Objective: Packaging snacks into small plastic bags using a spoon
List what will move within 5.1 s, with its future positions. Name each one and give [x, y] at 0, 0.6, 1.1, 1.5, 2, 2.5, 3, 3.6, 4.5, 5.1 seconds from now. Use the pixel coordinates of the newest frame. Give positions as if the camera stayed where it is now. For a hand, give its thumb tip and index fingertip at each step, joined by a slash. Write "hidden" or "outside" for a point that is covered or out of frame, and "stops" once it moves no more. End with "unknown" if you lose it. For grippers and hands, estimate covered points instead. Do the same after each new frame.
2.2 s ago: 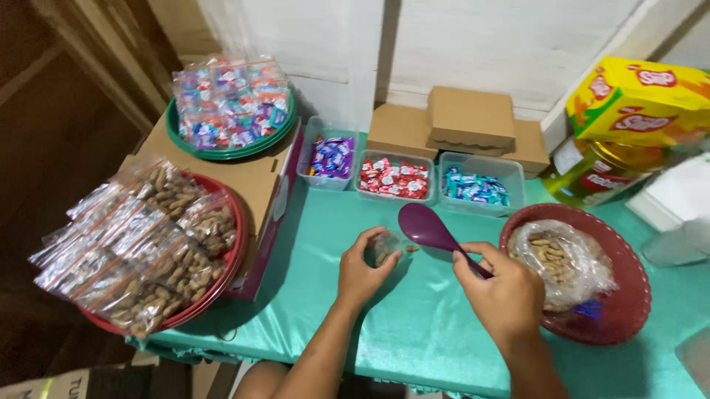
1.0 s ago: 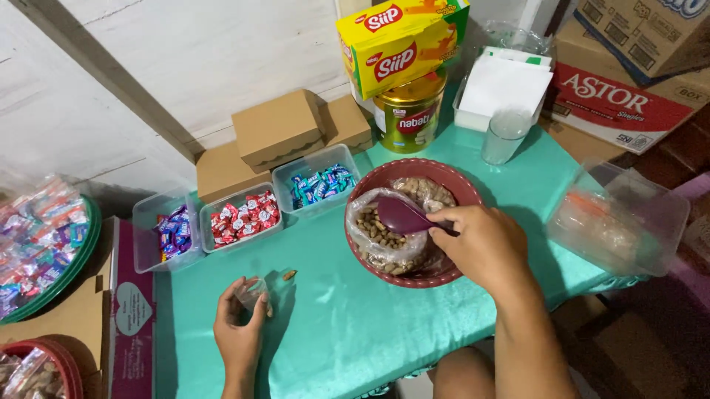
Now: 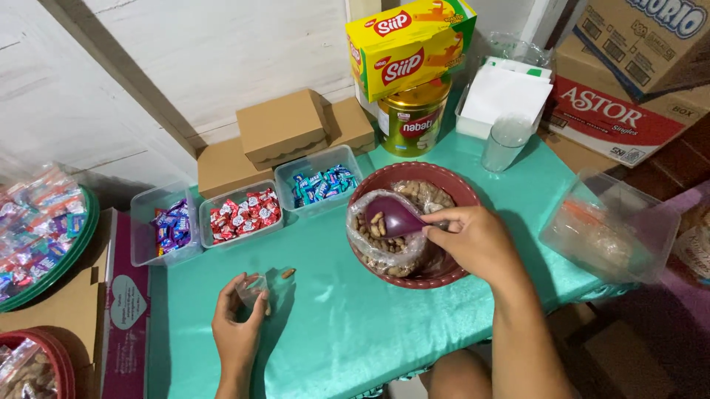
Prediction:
purple plastic spoon: [406, 219] [405, 220] [399, 222] [391, 227] [398, 222] [375, 224] [275, 257] [258, 279] [336, 225] [415, 206]
spoonful of peanuts: hidden hidden hidden hidden [374, 229] [349, 228] [253, 265] hidden hidden hidden
right hand: [428, 230]/[419, 224] [426, 229]/[419, 224] [419, 232]/[414, 223] [407, 237]/[404, 232] [423, 231]/[416, 226] [404, 233]/[401, 239] [301, 266]/[310, 271] [280, 286]/[281, 274] [366, 242]/[368, 224] [436, 225]/[430, 210]

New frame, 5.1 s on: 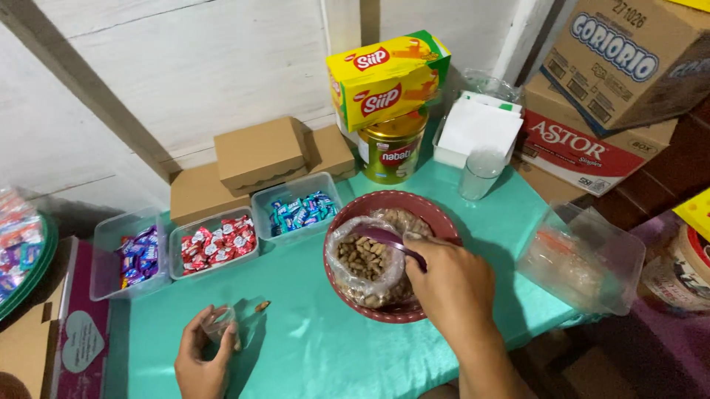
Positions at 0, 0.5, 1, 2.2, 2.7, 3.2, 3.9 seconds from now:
purple plastic spoon: [390, 239] [396, 239] [382, 257] [380, 244] [383, 249] stops
right hand: [412, 260]/[406, 243] [417, 256]/[414, 240] [404, 273]/[402, 256] [401, 259]/[399, 248] [405, 260]/[400, 262] [409, 259]/[408, 256] [411, 259]/[406, 260]

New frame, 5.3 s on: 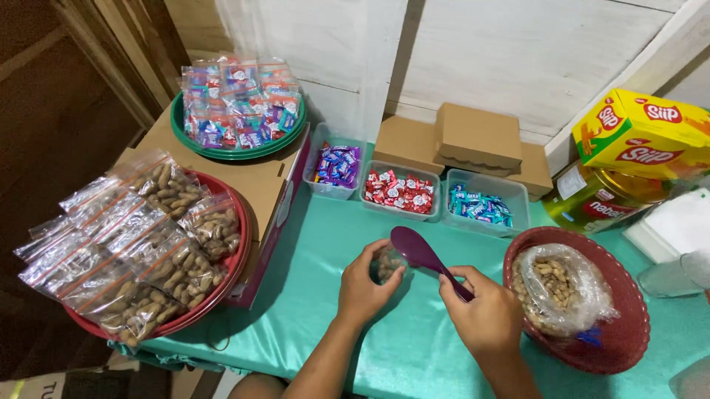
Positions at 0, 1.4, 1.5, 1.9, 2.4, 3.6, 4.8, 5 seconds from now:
purple plastic spoon: [425, 256] [561, 287] [561, 284] [558, 282] [576, 299] stops
small clear zip bag: [387, 264] [388, 260] [387, 260] [386, 261] [390, 265] [399, 276] [408, 278] [409, 279]
left hand: [403, 270]/[391, 241] [397, 267]/[386, 242] [396, 267]/[386, 244] [394, 267]/[387, 245] [398, 269]/[392, 246] [390, 264]/[404, 243] [393, 264]/[396, 265] [393, 263]/[397, 266]
right hand: [444, 280]/[451, 274] [606, 310]/[609, 328] [605, 307]/[603, 321] [611, 304]/[610, 296] [537, 283]/[533, 275] [404, 273]/[410, 254] [421, 264]/[415, 264] [423, 264]/[416, 265]

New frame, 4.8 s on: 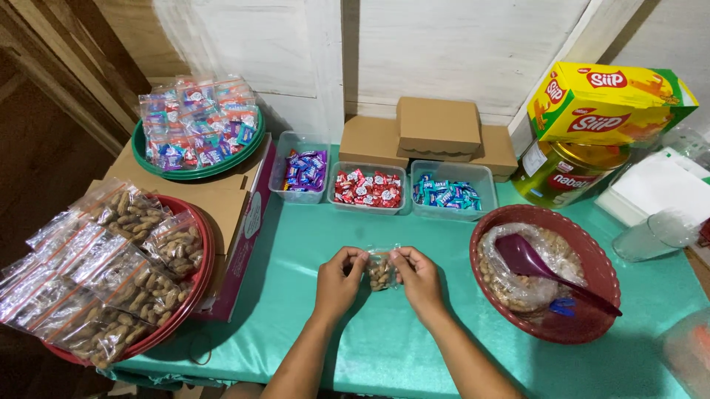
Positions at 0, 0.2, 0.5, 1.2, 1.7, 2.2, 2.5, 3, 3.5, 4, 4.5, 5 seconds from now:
left hand: [364, 257]/[367, 258] [363, 256]/[368, 258] [366, 258]/[371, 261] [374, 262]/[379, 264] [373, 263]/[376, 267] [360, 261]/[364, 263] [358, 258]/[361, 261] [354, 254]/[360, 259] [375, 268]/[385, 259] [374, 268]/[369, 236] [373, 268]/[377, 267] [378, 271]/[380, 267]
right hand: [395, 254]/[389, 254] [396, 254]/[389, 256] [387, 260]/[387, 257] [376, 268]/[377, 260] [378, 269]/[377, 262] [382, 262]/[382, 260] [387, 258]/[388, 259] [394, 255]/[395, 256] [380, 270]/[381, 257] [387, 267]/[385, 250] [389, 263]/[386, 261] [383, 266]/[379, 261]

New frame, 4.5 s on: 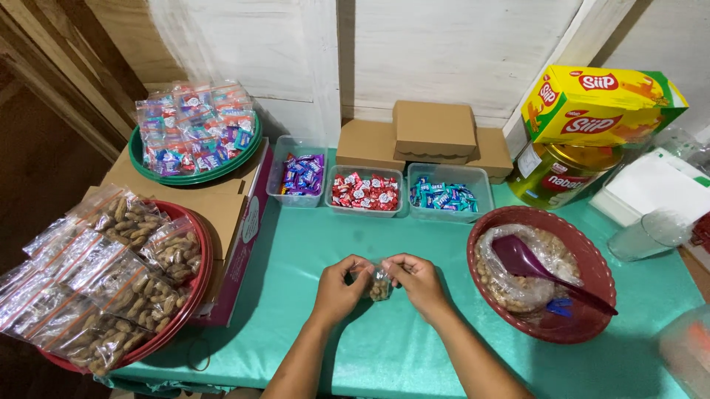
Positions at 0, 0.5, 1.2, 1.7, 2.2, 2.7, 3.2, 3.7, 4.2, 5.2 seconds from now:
small clear zip bag: [379, 283] [379, 285] [381, 285] [381, 278] [379, 275] [371, 265] [375, 259] [374, 263] [375, 260] [381, 265]
left hand: [371, 271]/[375, 270] [376, 274]/[378, 270] [377, 273]/[379, 271] [374, 267]/[371, 267] [364, 265]/[365, 264] [355, 254]/[358, 254] [376, 271]/[367, 247] [373, 270]/[371, 258] [373, 275]/[367, 244] [380, 275]/[379, 257]
right hand: [387, 265]/[384, 264] [381, 268]/[376, 263] [386, 264]/[380, 268] [392, 258]/[384, 264] [398, 256]/[390, 259] [371, 276]/[381, 249] [381, 272]/[394, 238] [379, 275]/[384, 256] [378, 276]/[388, 242] [379, 271]/[382, 254]

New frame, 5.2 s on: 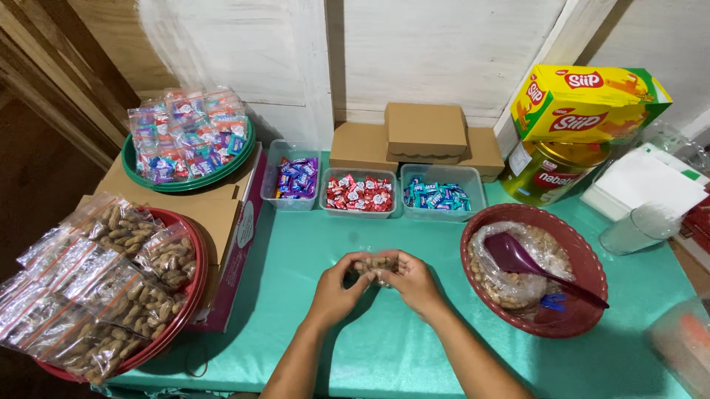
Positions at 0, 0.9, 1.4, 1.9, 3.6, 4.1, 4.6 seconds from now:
small clear zip bag: [375, 266] [375, 272] [369, 270] [372, 270] [383, 242] [139, 221] [122, 217]
left hand: [374, 277]/[373, 258] [366, 267]/[365, 259] [370, 276]/[365, 250] [364, 265]/[361, 246] [357, 269]/[357, 252] unknown
right hand: [374, 273]/[376, 255] [375, 272]/[373, 252] [377, 263]/[372, 257] [378, 263]/[378, 248] [392, 232]/[393, 224] [136, 213]/[144, 201] [128, 228]/[127, 192]

